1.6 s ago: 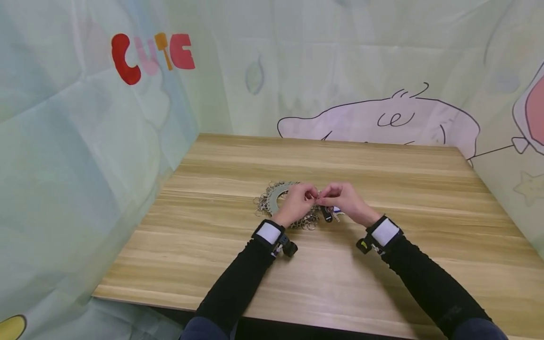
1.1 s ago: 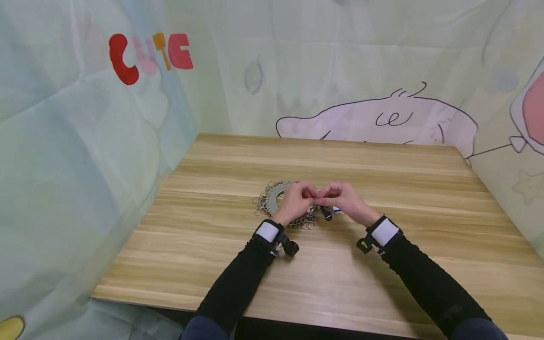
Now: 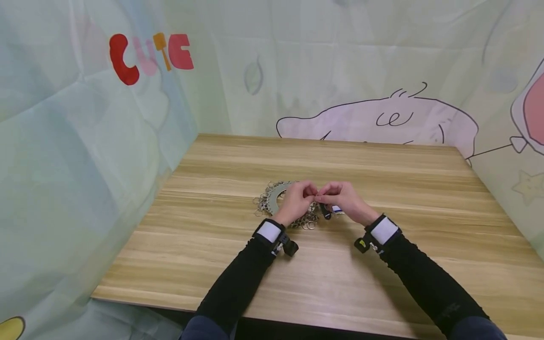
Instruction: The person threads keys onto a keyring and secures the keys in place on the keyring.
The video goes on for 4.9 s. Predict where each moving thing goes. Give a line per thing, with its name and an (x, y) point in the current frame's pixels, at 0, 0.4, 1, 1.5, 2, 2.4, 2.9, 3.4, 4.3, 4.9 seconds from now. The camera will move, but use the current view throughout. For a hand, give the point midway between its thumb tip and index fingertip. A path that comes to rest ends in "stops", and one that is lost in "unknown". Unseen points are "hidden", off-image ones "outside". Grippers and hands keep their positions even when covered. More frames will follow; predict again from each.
yellow-headed key with black tag: (326, 210) (326, 210) (325, 211) (325, 210) (326, 210) (325, 210) (326, 209) (338, 200) (338, 199) hidden
key with red tag: hidden hidden hidden hidden hidden hidden hidden hidden (381, 226) (340, 203)
left hand: (304, 195) (305, 196) (304, 195) (304, 195) (304, 195) (305, 195) (305, 194) (306, 211) (309, 204) (310, 198)
right hand: (306, 197) (306, 198) (305, 198) (306, 198) (306, 197) (306, 196) (308, 196) (329, 194) (366, 213) (319, 192)

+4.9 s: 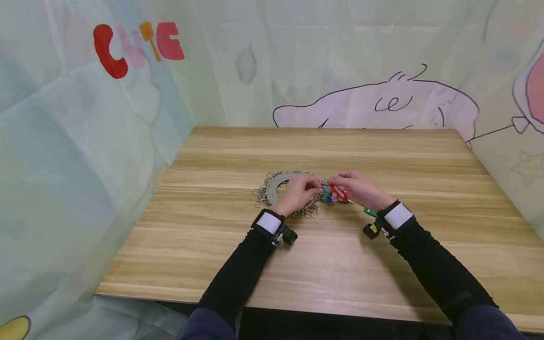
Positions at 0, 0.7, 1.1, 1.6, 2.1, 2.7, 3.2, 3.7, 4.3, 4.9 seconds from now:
key with red tag: (339, 194) (330, 200) (328, 201) (327, 202) (325, 205) (326, 203) (329, 200) stops
right hand: (317, 183) (307, 193) (306, 194) (305, 194) (306, 195) (307, 193) stops

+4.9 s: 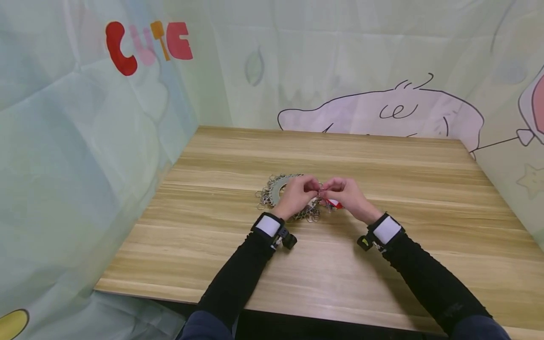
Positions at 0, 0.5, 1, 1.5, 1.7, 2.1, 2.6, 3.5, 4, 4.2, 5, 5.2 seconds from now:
key with red tag: (334, 202) (334, 202) (333, 202) (332, 202) (332, 202) (333, 202) (334, 202) (334, 203) (336, 184) (335, 183) (333, 183) (338, 180)
right hand: (310, 192) (311, 191) (310, 192) (310, 193) (309, 192) (310, 192) (310, 191) (310, 192) (320, 186) (322, 185) (323, 182) (327, 181)

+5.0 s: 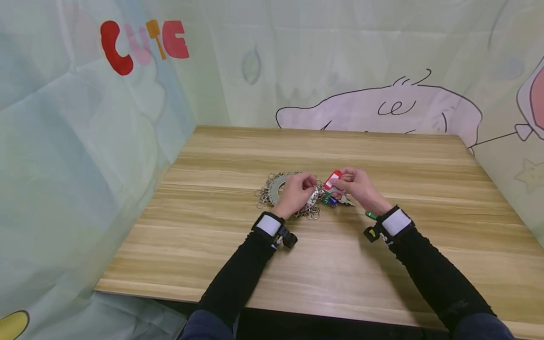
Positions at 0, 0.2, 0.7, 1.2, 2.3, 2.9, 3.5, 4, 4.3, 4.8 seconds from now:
key with green tag: (371, 215) (371, 215) (371, 215) (371, 215) (341, 201) (336, 206) (334, 206) stops
left hand: (305, 186) (309, 196) (304, 207) (308, 204) (309, 201) (306, 199) (305, 195) (304, 191) stops
right hand: (322, 180) (326, 179) (341, 189) (377, 215) (318, 191) (311, 199) (307, 200) stops

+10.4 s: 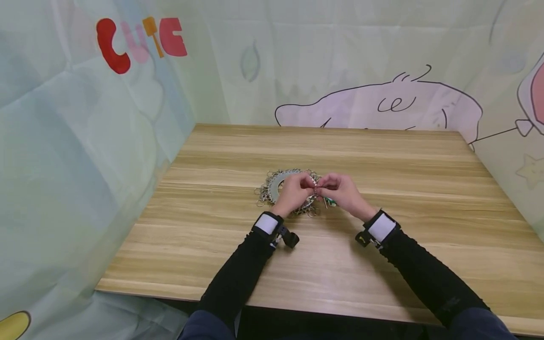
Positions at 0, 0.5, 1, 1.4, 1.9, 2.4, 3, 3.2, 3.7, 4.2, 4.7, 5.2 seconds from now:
key with green tag: (331, 201) (330, 202) (331, 200) (330, 201) (330, 200) (329, 200) (331, 200) (333, 202) (334, 203) (330, 204) (332, 193) (333, 183)
right hand: (306, 189) (306, 189) (307, 189) (306, 190) (308, 189) (307, 189) (307, 190) (307, 191) (307, 195) (306, 195) (305, 197) (318, 183)

